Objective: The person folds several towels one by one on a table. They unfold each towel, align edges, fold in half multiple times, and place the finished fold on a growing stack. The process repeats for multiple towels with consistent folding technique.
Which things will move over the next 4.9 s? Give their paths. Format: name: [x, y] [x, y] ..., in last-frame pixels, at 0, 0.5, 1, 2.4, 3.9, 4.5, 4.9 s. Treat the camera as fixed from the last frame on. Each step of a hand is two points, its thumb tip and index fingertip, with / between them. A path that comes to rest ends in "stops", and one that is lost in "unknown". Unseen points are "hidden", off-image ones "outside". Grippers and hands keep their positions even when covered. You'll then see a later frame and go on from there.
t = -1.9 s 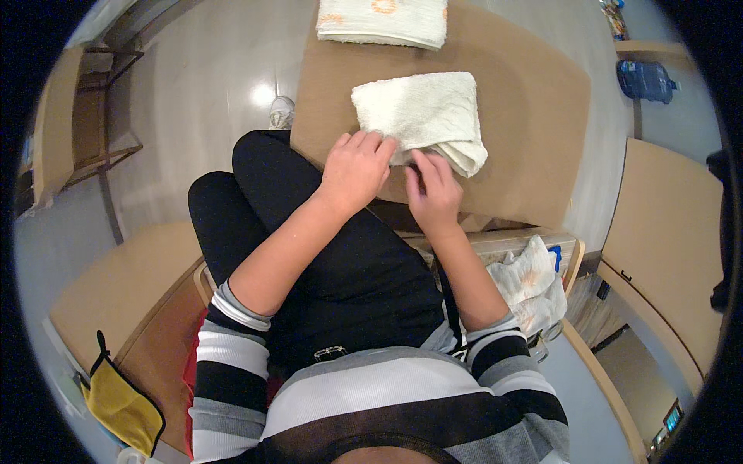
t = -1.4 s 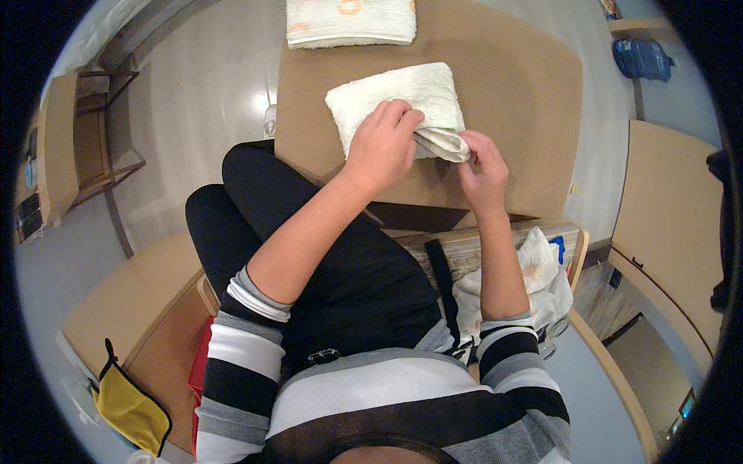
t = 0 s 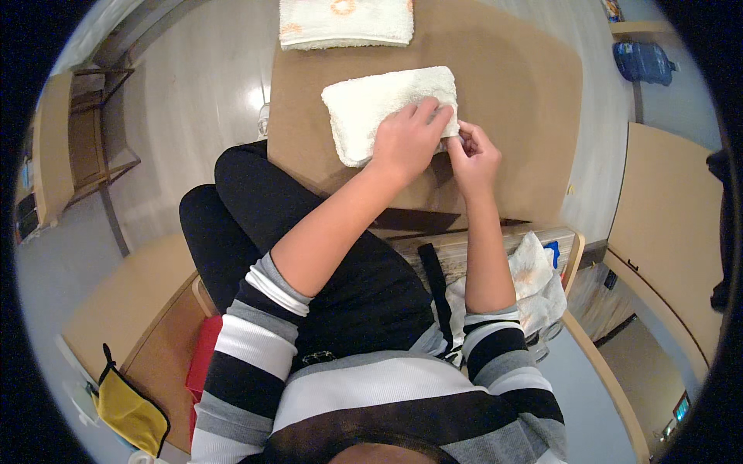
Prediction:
left hand: [431, 134]/[445, 114] [434, 129]/[442, 114] [436, 127]/[442, 113] [446, 131]/[452, 125] [355, 160]/[362, 145] [350, 165]/[350, 158] [354, 162]/[351, 158]
right hand: [448, 133]/[453, 123] [455, 132]/[458, 118] [449, 132]/[456, 125] [454, 149]/[460, 143] [439, 162]/[435, 154] [379, 156]/[369, 146] [398, 152]/[392, 143]

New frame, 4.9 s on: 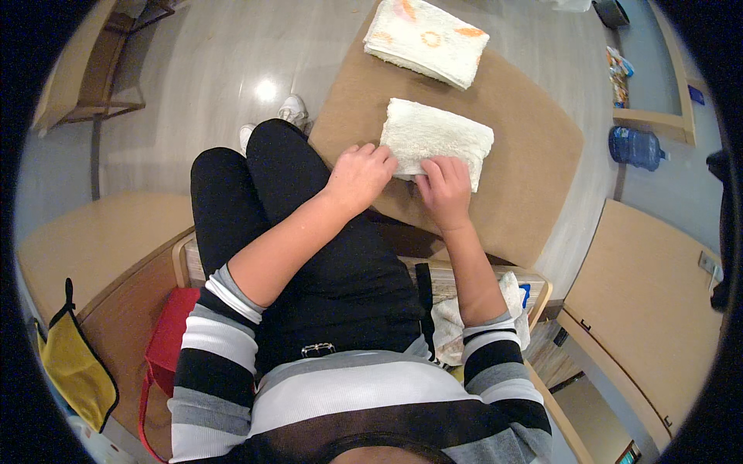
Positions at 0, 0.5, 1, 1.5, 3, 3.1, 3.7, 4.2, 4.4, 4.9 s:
left hand: [384, 173]/[383, 169] [450, 183]/[459, 168] [469, 169]/[474, 158] [474, 167]/[474, 163] [396, 148]/[402, 141] [395, 150]/[403, 139] [407, 135]/[418, 127] [392, 138]/[403, 129] [382, 147]/[392, 138] [371, 153]/[374, 145]
right hand: [423, 176]/[424, 166] [470, 187]/[479, 178] [470, 185]/[472, 179] [476, 188]/[480, 186] [444, 188]/[461, 163] [443, 187]/[459, 165] [442, 164]/[445, 151] [433, 172]/[435, 163] [428, 173]/[429, 170] [397, 159]/[397, 140]

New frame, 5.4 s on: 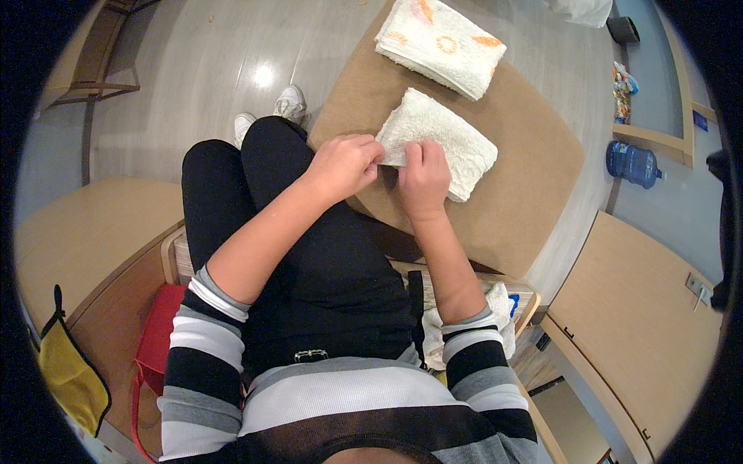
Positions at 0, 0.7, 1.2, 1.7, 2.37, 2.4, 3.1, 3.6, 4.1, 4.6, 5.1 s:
plain cream towel: [437, 143] [436, 141] [441, 144] [439, 147] [456, 38] [455, 40] [451, 32] stops
white towel with orange band, sun and stars: [498, 318] [498, 318] [498, 318] [498, 318] [498, 318] [498, 318] [498, 318] [498, 318] [476, 333] [517, 349] [449, 210]
left hand: [371, 165]/[374, 158] [417, 199]/[434, 174] [402, 162]/[392, 114] [416, 152]/[395, 135] [422, 43]/[436, 6] [427, 48]/[449, 15] [407, 138]/[426, 100] [390, 232]/[419, 208] [433, 290]/[449, 270] [481, 297]/[495, 284] [378, 138]/[368, 106]
right hand: [408, 159]/[410, 150] [438, 190]/[453, 169] [452, 196]/[477, 179] [468, 167]/[470, 156] [475, 71]/[511, 76] [476, 73]/[523, 75] [430, 142]/[459, 117] [408, 241]/[428, 220] [461, 303]/[466, 296] [504, 316]/[516, 308] [443, 260]/[473, 241]

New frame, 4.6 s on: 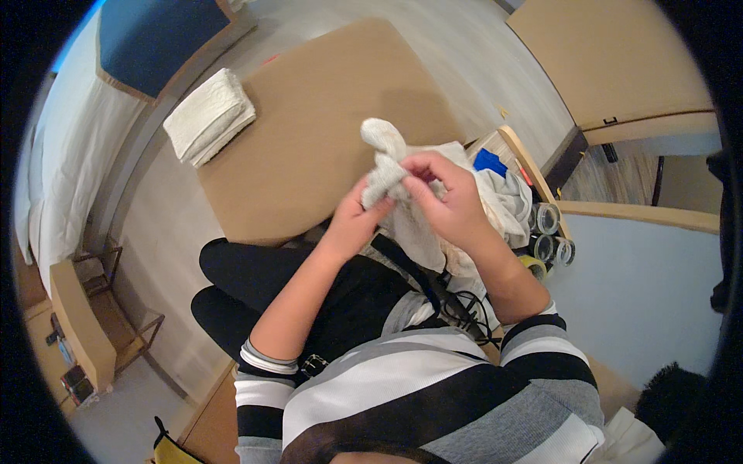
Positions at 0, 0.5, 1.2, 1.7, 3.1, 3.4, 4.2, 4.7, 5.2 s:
white towel with orange band, sun and stars: [424, 197] [302, 183] [288, 157] [279, 137] [290, 174] [271, 179] [280, 167] [290, 172] [295, 175]
left hand: [390, 197]/[394, 175] [254, 198]/[231, 192] [244, 189]/[239, 188] [251, 200]/[229, 195] [244, 180]/[231, 180] [191, 205]/[189, 204] [305, 229]/[304, 222] [319, 238]/[317, 227] [321, 240]/[319, 241]
right hand: [405, 187]/[404, 171] [388, 204]/[385, 168] [422, 92]/[425, 76] [364, 144]/[355, 122] [370, 146]/[366, 126] [422, 82]/[418, 78] [400, 100]/[406, 99] [412, 143]/[415, 134] [430, 149]/[442, 160]

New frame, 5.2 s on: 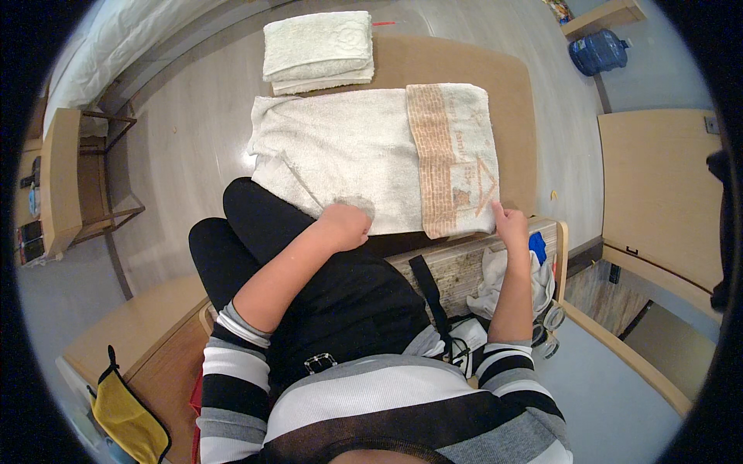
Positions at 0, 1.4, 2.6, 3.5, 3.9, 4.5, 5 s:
white towel with orange band, sun and stars: [374, 160] [385, 152] [392, 148] [442, 155] stops
left hand: [361, 233]/[357, 232] [301, 182]/[287, 155] [346, 247]/[352, 236] [383, 198]/[371, 179] [363, 127]/[355, 107] [389, 104]/[395, 98] [385, 107]/[392, 100]
right hand: [494, 203]/[497, 217] [453, 117]/[455, 104] [388, 88]/[384, 82] [444, 119]/[450, 103] [425, 109]/[421, 90] [434, 111]/[432, 102] [456, 116]/[451, 111]

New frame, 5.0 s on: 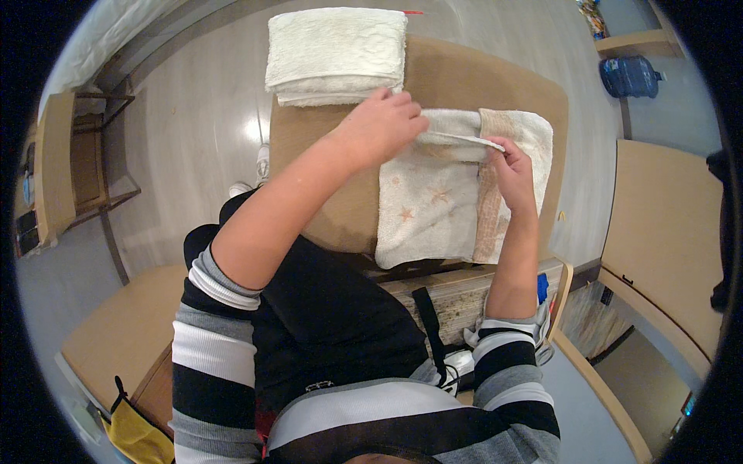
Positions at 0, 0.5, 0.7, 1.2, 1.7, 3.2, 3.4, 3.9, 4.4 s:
white towel with orange band, sun and stars: [461, 191] [458, 191] [460, 184] [458, 179] [459, 178] [451, 180] stops
left hand: [410, 134]/[420, 127] [410, 149]/[422, 139] [407, 98]/[414, 91] [389, 157]/[397, 136] [387, 139]/[385, 116] [370, 186]/[363, 159] [371, 178]/[361, 149] [374, 191]/[357, 163] [396, 121]/[374, 108]
right hand: [487, 148]/[481, 141] [487, 147]/[482, 138] [486, 130]/[483, 121] [480, 158]/[488, 146] [380, 245]/[394, 219] [505, 235]/[519, 233] [515, 230]/[530, 227] [520, 224]/[523, 226] [518, 217]/[524, 216]

